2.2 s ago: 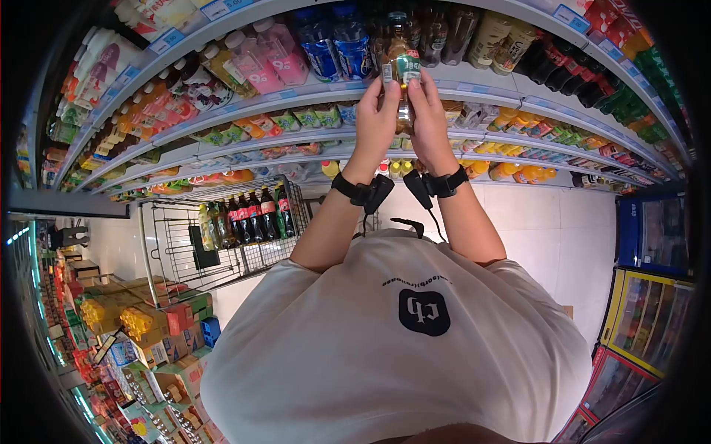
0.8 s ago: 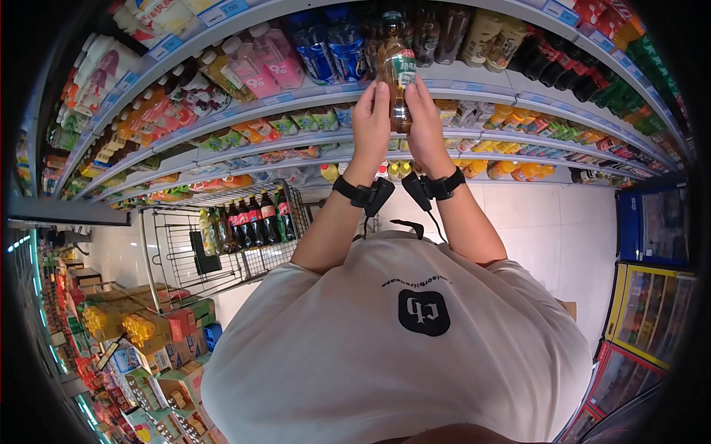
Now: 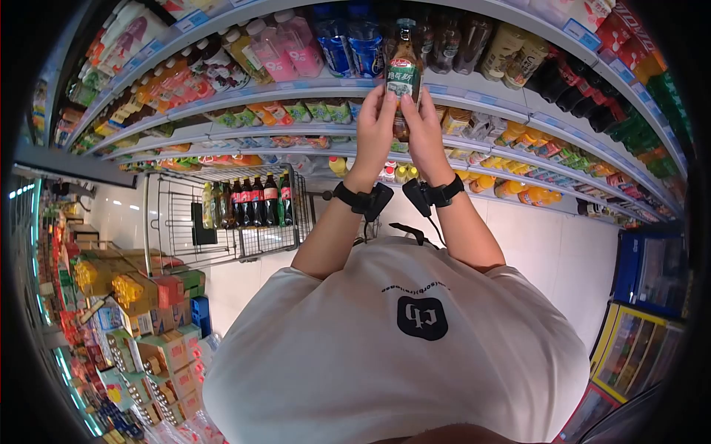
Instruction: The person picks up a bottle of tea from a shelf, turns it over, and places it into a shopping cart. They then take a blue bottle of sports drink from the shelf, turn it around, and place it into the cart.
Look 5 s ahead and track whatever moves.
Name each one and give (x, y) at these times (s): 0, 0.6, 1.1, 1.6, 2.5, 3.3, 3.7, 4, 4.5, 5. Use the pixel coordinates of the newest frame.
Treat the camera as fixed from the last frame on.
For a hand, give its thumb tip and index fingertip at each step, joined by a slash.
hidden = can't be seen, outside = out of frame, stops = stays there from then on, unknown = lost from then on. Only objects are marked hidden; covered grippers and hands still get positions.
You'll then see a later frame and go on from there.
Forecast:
amber tea bottle with green label: (403, 78) (301, 164) (202, 251) (192, 245) (217, 198) (238, 198) (235, 199) (233, 199) (234, 206) (234, 206)
left hand: (390, 95)/(394, 85) (311, 181)/(301, 170) (213, 262)/(209, 253) (198, 254)/(196, 248) (219, 209)/(216, 205) (231, 208)/(230, 207) (231, 209)/(230, 210) (231, 209)/(229, 209) (219, 241)/(213, 235) (304, 322)/(305, 321)
right hand: (405, 98)/(403, 82) (319, 171)/(310, 155) (216, 255)/(212, 244) (203, 248)/(205, 247) (218, 204)/(223, 204) (236, 205)/(243, 202) (234, 206)/(243, 198) (233, 205)/(239, 196) (265, 212)/(266, 215) (355, 208)/(356, 211)

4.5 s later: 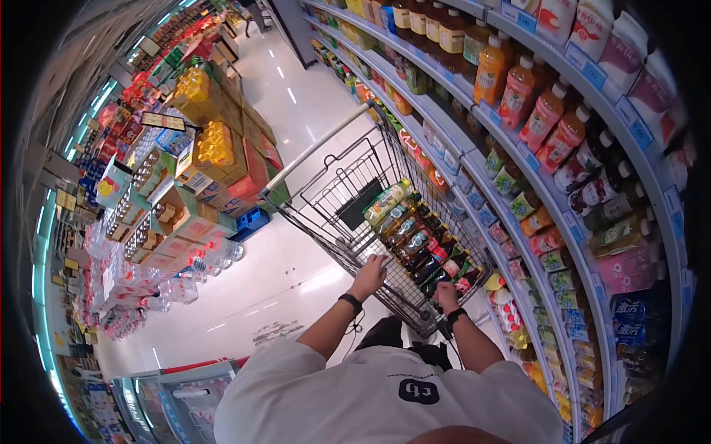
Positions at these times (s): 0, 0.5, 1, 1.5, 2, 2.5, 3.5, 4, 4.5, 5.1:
amber tea bottle with green label: (634, 353) (634, 353) (634, 353) (634, 353) (634, 353) (634, 353) (632, 366) (635, 397) (633, 387) (631, 389)
left hand: (385, 270)/(385, 258) (354, 377)/(353, 373) (374, 350)/(371, 352) (400, 365)/(397, 363) (480, 357)/(477, 355) (607, 371)/(618, 357) (625, 393)/(642, 374) unknown
right hand: (437, 283)/(435, 285) (481, 345)/(480, 348) (470, 404)/(468, 408) (474, 423)/(473, 423) (532, 417)/(532, 414) (612, 401)/(615, 393) (623, 377)/(640, 368) unknown

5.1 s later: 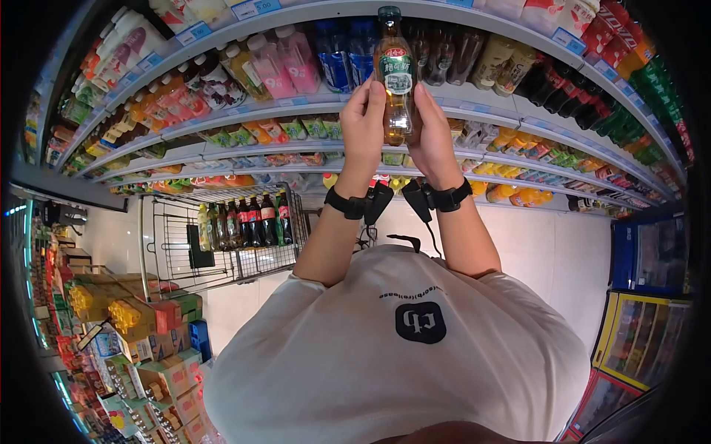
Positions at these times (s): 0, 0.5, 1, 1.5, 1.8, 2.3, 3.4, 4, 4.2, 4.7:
amber tea bottle with green label: (396, 78) (397, 78) (401, 77) (402, 80) (396, 79) (395, 80) (392, 82) (388, 84) (391, 84) (412, 93)
left hand: (376, 85)/(384, 76) (373, 82)/(387, 73) (391, 84)/(403, 82) (384, 86)/(385, 75) (382, 87)/(393, 78) (375, 86)/(383, 74) (368, 87)/(386, 83) (369, 88)/(383, 84) (369, 90)/(387, 87) (398, 100)/(409, 95)
right hand: (422, 87)/(400, 77) (421, 88)/(400, 76) (419, 89)/(413, 73) (426, 88)/(414, 70) (415, 87)/(415, 67) (411, 87)/(413, 62) (406, 91)/(398, 76) (412, 90)/(395, 78) (406, 93)/(393, 82) (445, 104)/(423, 87)

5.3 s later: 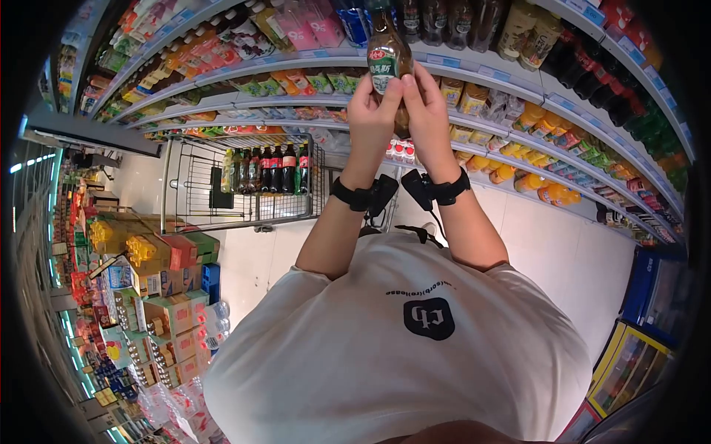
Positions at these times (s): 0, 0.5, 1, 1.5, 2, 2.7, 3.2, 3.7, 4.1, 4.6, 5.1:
amber tea bottle with green label: (389, 69) (258, 128) (214, 164) (208, 151) (240, 158) (268, 166) (265, 166) stops
left hand: (395, 81)/(396, 70) (239, 149)/(244, 126) (208, 180)/(200, 164) (202, 163)/(197, 152) (234, 167)/(235, 161) (262, 174)/(262, 172) (257, 171)/(258, 171) (256, 174)/(257, 171) (249, 187)/(251, 186) (280, 192)/(280, 188) (317, 197)/(313, 192)
right hand: (405, 77)/(402, 60) (257, 136)/(261, 119) (205, 174)/(218, 158) (202, 156)/(213, 147) (235, 162)/(243, 159) (263, 171)/(272, 169) (264, 172)/(273, 167) (264, 171)/(275, 166) (301, 189)/(306, 186) (383, 232)/(383, 233) (427, 267)/(426, 268)

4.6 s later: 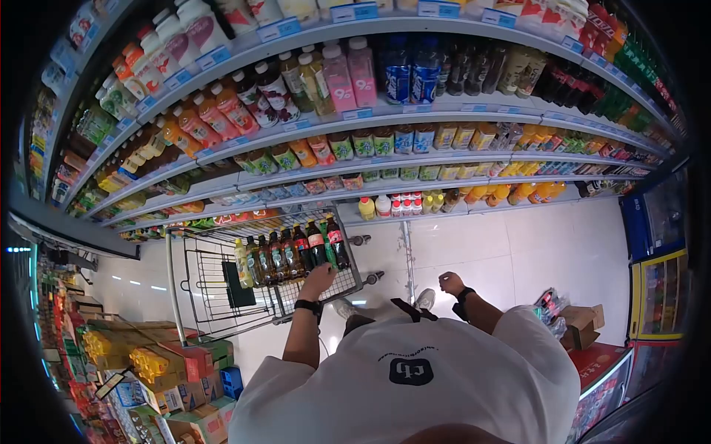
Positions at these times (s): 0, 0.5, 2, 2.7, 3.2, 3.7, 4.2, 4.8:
blue sports drink bottle: (425, 74) (425, 74) (426, 71) (435, 81) (432, 105) (438, 103) stops
left hand: (334, 270)/(329, 267) (380, 264)/(371, 261) (428, 71)/(416, 48) (446, 93)/(427, 57) (450, 98)/(443, 99) (439, 99)/(433, 93) (446, 98)/(441, 94) (439, 98)/(447, 105)
right hand: (438, 280)/(437, 280) (476, 298)/(476, 299) (431, 70)/(436, 53) (443, 85)/(446, 55) (457, 85)/(441, 87) (466, 94)/(444, 101) (475, 95)/(455, 94) (472, 93)/(455, 89)

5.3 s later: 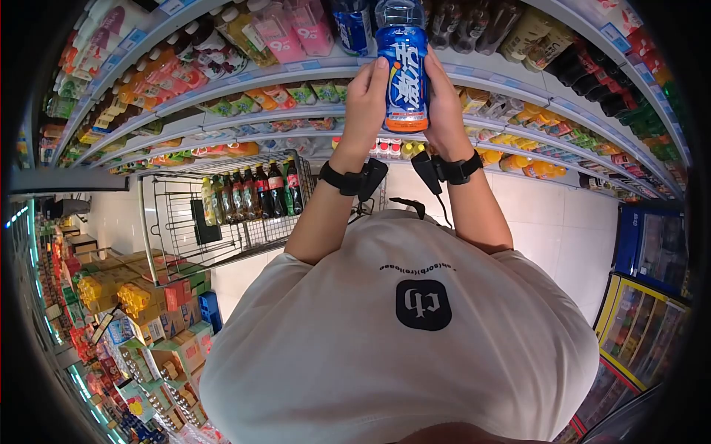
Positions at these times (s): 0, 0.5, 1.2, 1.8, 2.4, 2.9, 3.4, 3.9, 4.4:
blue sports drink bottle: (402, 64) (404, 67) (401, 67) (397, 68) (394, 65) (397, 68) (397, 68) (397, 68) (389, 72)
left hand: (378, 61)/(397, 68) (379, 62)/(400, 73) (375, 64)/(400, 75) (394, 73)/(399, 68) (379, 66)/(386, 53) (375, 65)/(395, 65) (383, 66)/(398, 66) (390, 66)/(397, 66) (366, 63)/(389, 62)
right hand: (430, 58)/(417, 43) (428, 62)/(419, 45) (426, 64)/(419, 46) (409, 71)/(418, 49) (404, 68)/(402, 54) (417, 65)/(407, 49) (410, 68)/(407, 48) (407, 71)/(415, 46) (410, 70)/(392, 62)

